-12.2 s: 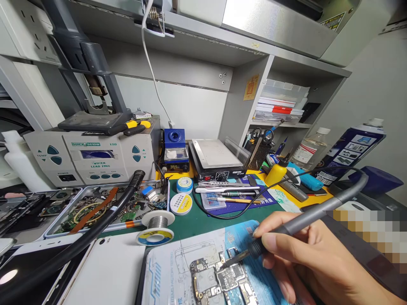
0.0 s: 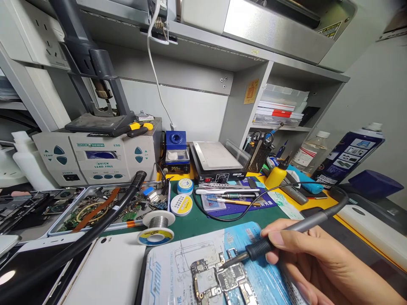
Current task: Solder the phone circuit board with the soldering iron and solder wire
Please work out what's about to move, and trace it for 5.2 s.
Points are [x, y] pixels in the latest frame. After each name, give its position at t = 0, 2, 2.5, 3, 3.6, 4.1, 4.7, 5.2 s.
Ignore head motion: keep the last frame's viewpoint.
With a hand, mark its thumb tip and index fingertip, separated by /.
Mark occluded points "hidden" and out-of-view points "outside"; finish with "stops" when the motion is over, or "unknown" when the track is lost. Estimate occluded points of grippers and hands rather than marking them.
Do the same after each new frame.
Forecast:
grey soldering iron: [289, 232] [289, 236] [288, 236] [301, 234] [299, 238] [309, 253] [321, 282] [321, 272]
right hand: [264, 224]/[263, 247] [266, 228]/[271, 249] [267, 229]/[271, 250] [275, 221]/[281, 245] [276, 227]/[279, 255] [283, 241]/[293, 271] [286, 290]/outside [286, 280]/outside

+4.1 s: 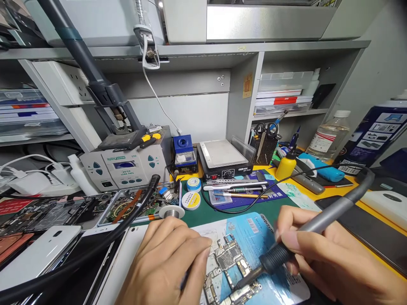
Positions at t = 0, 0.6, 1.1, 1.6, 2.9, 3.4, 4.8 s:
grey soldering iron: [302, 237] [308, 261] [307, 252] [301, 239] [291, 219] [294, 224] [292, 227]
phone circuit board with silver shields: [230, 270] [230, 271] [229, 272] [230, 270] [234, 274] [234, 277] [235, 277]
right hand: [275, 226]/[289, 254] [272, 265]/[288, 284] [270, 257]/[285, 281] [273, 234]/[285, 258] [262, 217]/[261, 232] [264, 221]/[268, 236] [262, 235]/[266, 239]

